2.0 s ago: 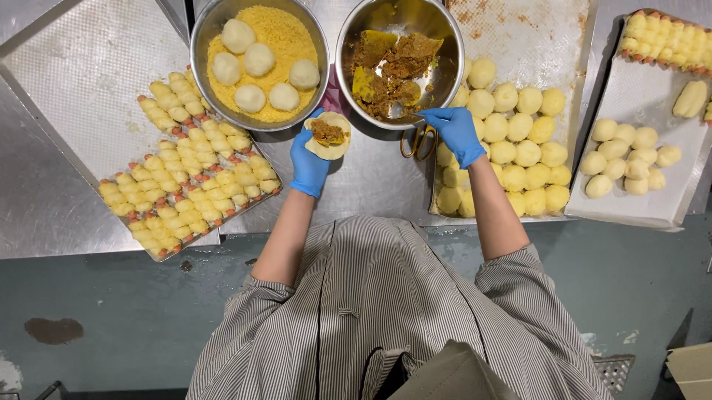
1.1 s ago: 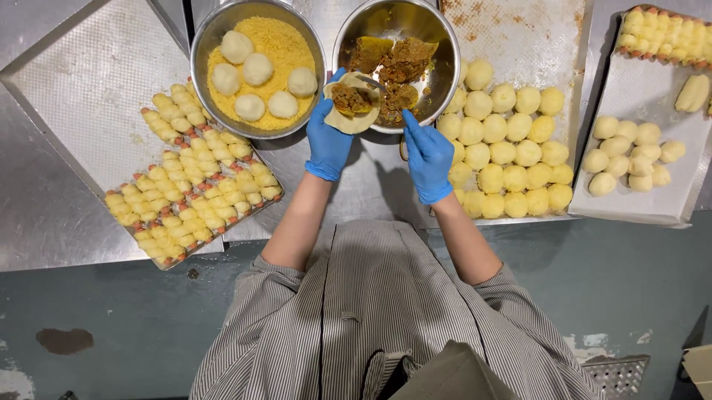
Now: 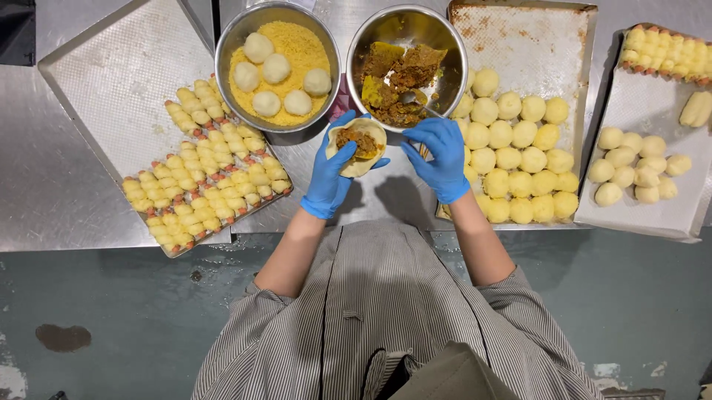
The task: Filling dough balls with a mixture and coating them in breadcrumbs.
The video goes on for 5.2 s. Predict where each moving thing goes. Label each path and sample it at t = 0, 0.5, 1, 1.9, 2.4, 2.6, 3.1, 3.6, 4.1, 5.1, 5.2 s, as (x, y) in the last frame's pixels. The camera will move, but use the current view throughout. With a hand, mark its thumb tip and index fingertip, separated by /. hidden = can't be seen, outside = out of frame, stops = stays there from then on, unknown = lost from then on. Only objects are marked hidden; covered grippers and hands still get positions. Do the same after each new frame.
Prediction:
dough wrapper with brown filling: (357, 147) (367, 161) (374, 176) (377, 191) (386, 179) (384, 181) (393, 171) (390, 174) (391, 174) (402, 178) (406, 175)
left hand: (352, 147)/(351, 114) (375, 171)/(363, 131) (376, 172)/(372, 137) (373, 182)/(374, 140) (374, 182)/(386, 160) (374, 184)/(377, 153) (381, 177)/(383, 169) (385, 174)/(387, 164) (387, 172)/(388, 161) (402, 184)/(410, 160) (400, 182)/(404, 160)
right hand: (404, 140)/(411, 135) (398, 169)/(402, 157) (395, 180)/(391, 164) (390, 194)/(383, 181) (407, 180)/(409, 157) (396, 190)/(390, 176) (406, 177)/(403, 157) (397, 188)/(393, 180) (398, 186)/(398, 174) (398, 186)/(403, 165) (399, 183)/(403, 157)

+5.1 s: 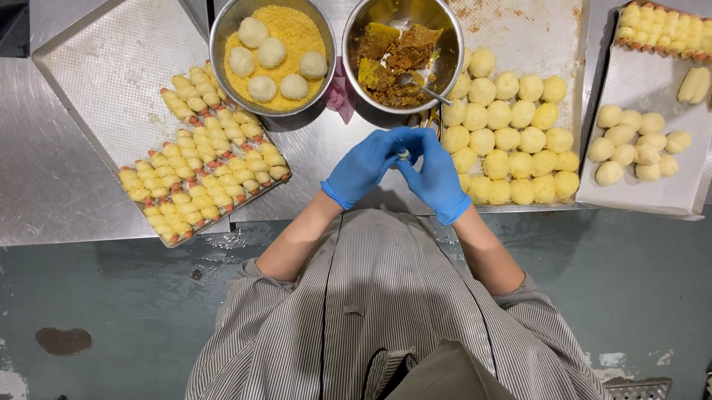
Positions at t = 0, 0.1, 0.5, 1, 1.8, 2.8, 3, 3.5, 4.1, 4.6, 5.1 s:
dough wrapper with brown filling: (403, 153) (407, 150) (398, 162) (385, 163) (379, 158) (392, 139) (380, 133) (375, 120) (379, 139) (373, 145) (345, 109)
left hand: (402, 160)/(410, 135) (400, 156)/(404, 132) (384, 149)/(416, 128) (381, 128)/(403, 129) (370, 120)/(396, 135) (383, 120)/(400, 120) (376, 117)/(386, 112) (363, 114)/(369, 98) (375, 135)/(376, 107) (343, 131)/(370, 112) (338, 111)/(342, 88)
right hand: (398, 161)/(403, 140) (400, 158)/(403, 131) (404, 157)/(407, 143) (388, 171)/(384, 146) (387, 172)/(373, 149) (395, 149)/(380, 131) (392, 142)/(383, 121) (392, 160)/(394, 125) (404, 149)/(402, 150) (372, 142)/(375, 126) (376, 145)/(386, 109)

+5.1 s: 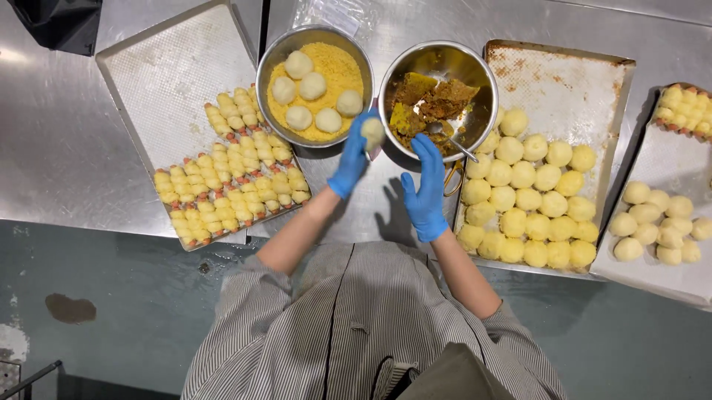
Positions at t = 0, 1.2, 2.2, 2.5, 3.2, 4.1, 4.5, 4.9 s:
dough wrapper with brown filling: (373, 132) (282, 33) stops
plain dough piece: (702, 228) (702, 228) (648, 201) (681, 207) (400, 181) (341, 164) (340, 159) (340, 166)
left hand: (366, 133)/(373, 112) (394, 106)/(386, 119) (495, 190)/(500, 171) (493, 193)/(496, 177) (376, 170)/(381, 160) (341, 189)/(344, 167) (337, 189)/(341, 165) (336, 185)/(342, 155)
right hand: (401, 171)/(415, 139) (557, 235)/(570, 219) (642, 202)/(665, 194) (662, 204)/(675, 210) (401, 184)/(400, 166) (343, 188)/(340, 173) (349, 177)/(350, 168) (346, 182)/(342, 160)

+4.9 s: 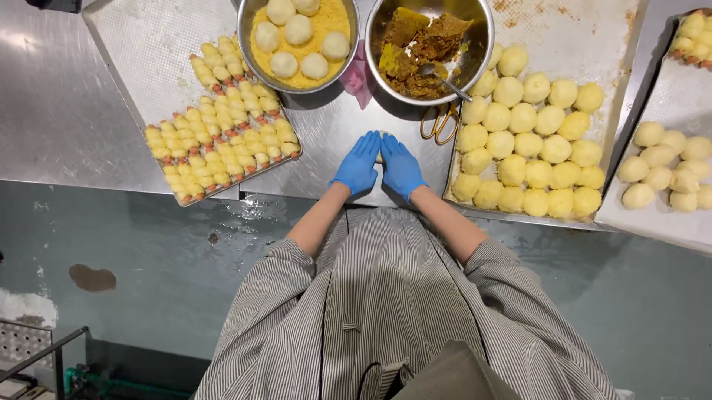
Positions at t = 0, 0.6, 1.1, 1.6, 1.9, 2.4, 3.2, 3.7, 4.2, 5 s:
left hand: (373, 166)/(378, 135) (372, 161)/(374, 127) (368, 179)/(372, 148) (370, 178)/(371, 161) (376, 174)/(372, 145) (376, 163)/(370, 135) (364, 154)/(372, 126) (357, 176)/(360, 143) (367, 191)/(372, 165) (377, 179)/(376, 166)
right hand: (384, 162)/(379, 140) (383, 161)/(375, 133) (383, 172)/(377, 145) (390, 192)/(379, 162) (385, 181)/(388, 149) (382, 171)/(389, 143) (384, 161)/(377, 130) (392, 172)/(383, 140) (393, 189)/(379, 160) (369, 155)/(370, 131)

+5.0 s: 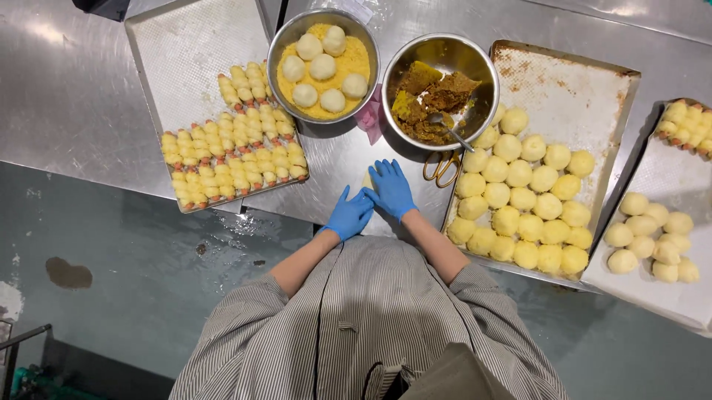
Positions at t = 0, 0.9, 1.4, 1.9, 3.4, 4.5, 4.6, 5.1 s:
plain dough piece: (372, 182) (378, 191) (381, 193) (386, 182) (414, 177) (421, 172) (416, 198) (415, 156)
left hand: (372, 215)/(373, 202) (379, 193)/(376, 165) (381, 180)/(375, 171) (378, 170)/(378, 164) (405, 163)/(419, 144) (408, 156)/(408, 143) (395, 169)/(403, 157) (405, 168)/(420, 148)
right hand: (367, 191)/(371, 169) (383, 191)/(380, 165) (398, 188)/(399, 160) (387, 182)/(388, 171) (426, 148)/(437, 123) (464, 156)/(463, 157) (453, 177)/(453, 176) (457, 138)/(470, 112)

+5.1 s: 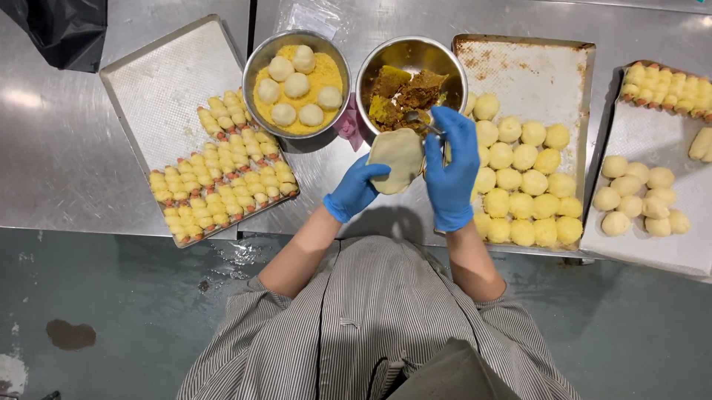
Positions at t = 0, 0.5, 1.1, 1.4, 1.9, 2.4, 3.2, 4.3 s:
metal spoon: (424, 123) (424, 123) (419, 124) (424, 112) (427, 96) (400, 110) (410, 128) (426, 116)
plain dough piece: (395, 160) (358, 182) (360, 172) (365, 174) (372, 171) (375, 169) (371, 166) (353, 166)
left hand: (386, 172)/(400, 152) (352, 187)/(364, 168) (352, 183)/(359, 161) (359, 185)/(366, 162) (367, 179)/(375, 159) (368, 176)/(378, 155) (365, 170)/(375, 155) (341, 163)/(353, 153)
right hand: (427, 136)/(435, 110) (422, 148)/(438, 122) (439, 141)/(440, 143) (440, 136)/(441, 140) (440, 137)/(440, 119) (412, 142)/(417, 124) (421, 167)/(418, 150) (441, 144)/(434, 136)

